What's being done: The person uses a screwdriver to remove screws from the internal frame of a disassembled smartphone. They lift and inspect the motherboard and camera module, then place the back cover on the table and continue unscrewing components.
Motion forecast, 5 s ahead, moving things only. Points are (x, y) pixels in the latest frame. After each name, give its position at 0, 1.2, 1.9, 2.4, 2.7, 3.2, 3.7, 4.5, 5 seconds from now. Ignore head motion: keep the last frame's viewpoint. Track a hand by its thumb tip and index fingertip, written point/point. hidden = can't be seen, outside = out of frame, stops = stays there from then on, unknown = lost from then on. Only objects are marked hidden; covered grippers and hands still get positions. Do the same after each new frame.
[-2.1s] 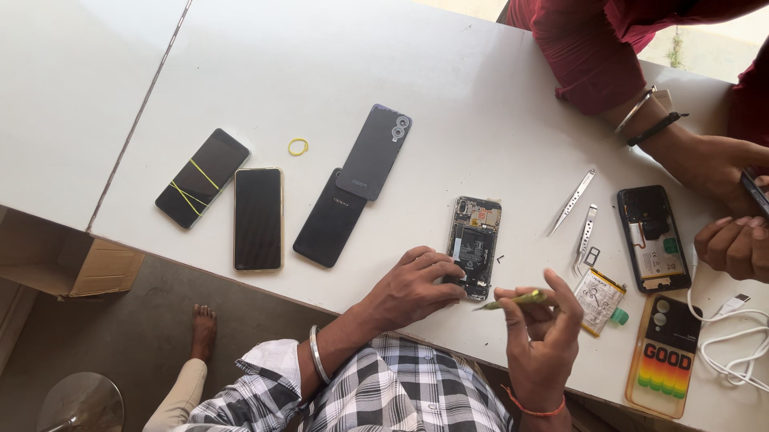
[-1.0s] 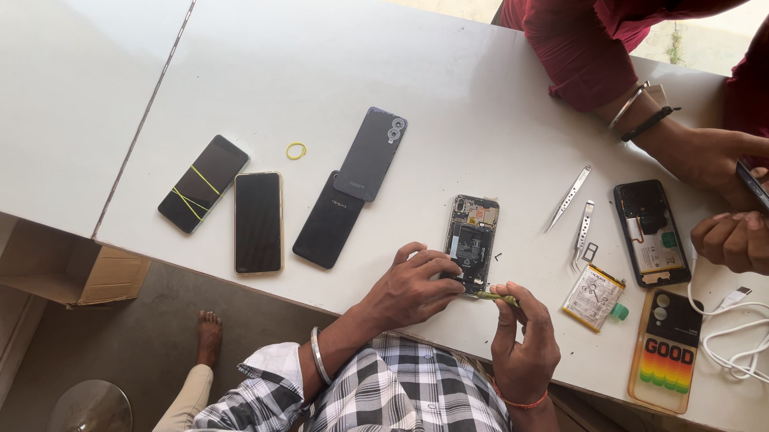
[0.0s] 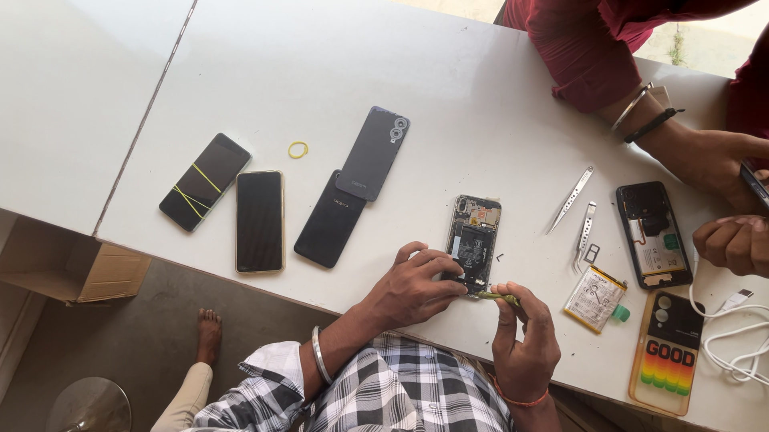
yellow-green precision screwdriver: (494, 295) (491, 293) (490, 293) (488, 292) (481, 291) (481, 294) (477, 294) (487, 293) (482, 299)
left hand: (454, 301)/(460, 295) (454, 301)/(462, 294) (454, 301)/(462, 293) (454, 303)/(462, 294) (457, 302)/(460, 291) (469, 301)/(469, 287) (478, 299)/(483, 272) (482, 303)/(503, 256) (480, 304)/(494, 260)
right hand: (500, 299)/(513, 285) (500, 297)/(506, 277) (500, 297)/(506, 276) (497, 298)/(506, 281) (489, 297)/(497, 275) (481, 300)/(481, 271) (479, 308)/(480, 289) (475, 304)/(479, 285) (478, 305)/(471, 290)

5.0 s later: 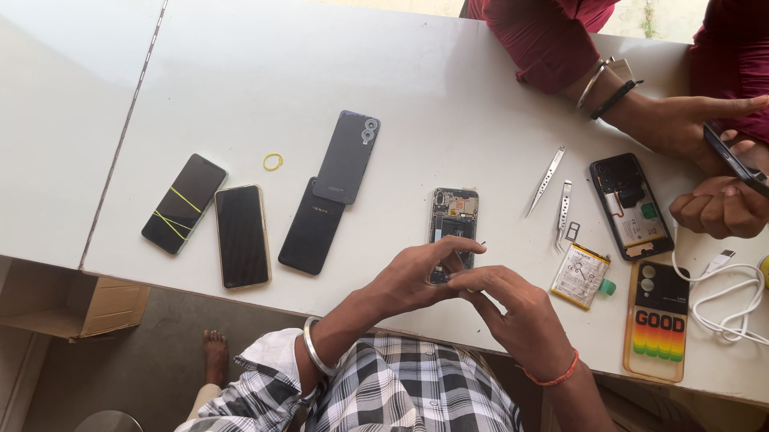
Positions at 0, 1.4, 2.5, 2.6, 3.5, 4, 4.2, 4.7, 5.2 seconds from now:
yellow-green precision screwdriver: (470, 289) (476, 263) (481, 276) (479, 276) (469, 274) (456, 275) (440, 278) (477, 273) (490, 253)
opened smartphone with exposed motherboard and black interior: (453, 236) (362, 242) (418, 234) (420, 227) stops
left hand: (470, 294)/(479, 249) (386, 250)/(336, 185) (433, 241)/(425, 205) (425, 240)/(407, 202) (438, 248)/(438, 241) (426, 288)/(423, 230) (426, 287)/(422, 226) (429, 291)/(424, 235) (425, 283)/(420, 277)
right hand: (467, 295)/(458, 281) (459, 259)/(456, 251) (476, 241)/(469, 248) (477, 240)/(468, 245) (454, 245)/(446, 244) (441, 274)/(442, 267) (433, 279)/(432, 271) (459, 276)/(456, 253) (478, 255)/(483, 235)

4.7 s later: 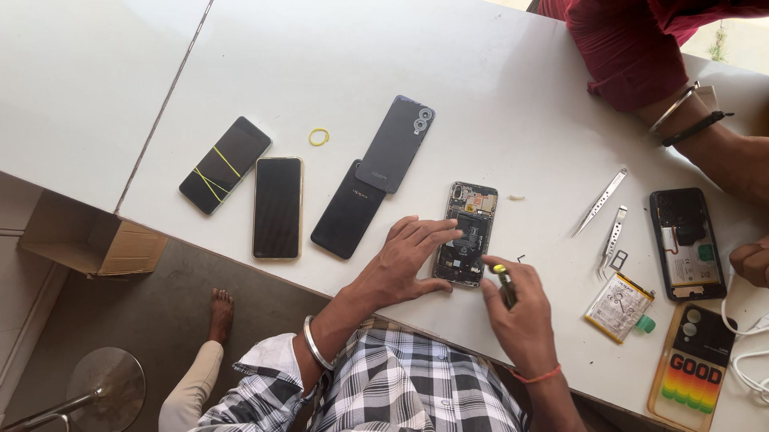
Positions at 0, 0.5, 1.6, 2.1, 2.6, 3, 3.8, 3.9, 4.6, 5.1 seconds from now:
yellow-green precision screwdriver: (505, 283) (523, 267) (480, 265) (467, 267) (454, 269) (462, 268) (481, 265) (483, 265) (464, 294) (575, 292)
opened smartphone with exposed motherboard and black interior: (466, 234) (466, 234) (466, 234) (466, 234) (466, 234) (466, 234) (466, 234) (466, 234) (439, 224) (414, 219)
left hand: (451, 293)/(457, 236) (448, 283)/(445, 278) (451, 281)/(450, 268) (452, 278)/(459, 266) (452, 283)/(465, 236) (455, 279)/(471, 227) (439, 280)/(443, 235) (441, 280)/(443, 238) (445, 254)/(402, 212) (425, 261)/(380, 201)
right hand: (485, 283)/(486, 260) (510, 266)/(519, 247) (470, 271)/(482, 249) (450, 278)/(439, 260) (448, 279)/(449, 258) (455, 276)/(447, 262) (466, 270)/(482, 257) (485, 265)/(495, 248) (451, 298)/(450, 249) (559, 283)/(569, 267)

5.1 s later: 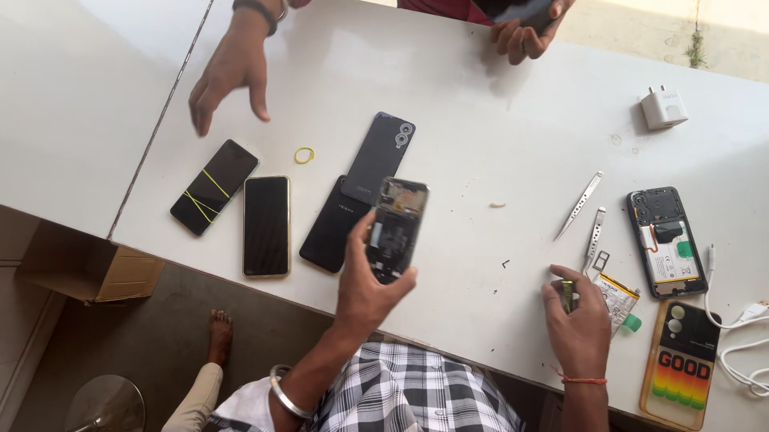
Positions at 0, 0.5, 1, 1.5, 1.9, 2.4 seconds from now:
yellow-green precision screwdriver: (566, 295) (520, 302) (525, 290) (515, 290) (498, 309) (502, 311)
opened smartphone with exposed motherboard and black interior: (394, 230) (435, 234) (455, 233) stops
left hand: (414, 271)/(367, 214) (446, 274)/(407, 209) (466, 294)/(429, 211) (478, 296)/(432, 220) (477, 289)/(475, 282) (471, 293)/(468, 290)
right hand: (549, 287)/(558, 270) (499, 296)/(504, 285) (511, 282)/(518, 284) (499, 278)/(500, 283) (489, 282)/(480, 293) (485, 289)/(478, 293)

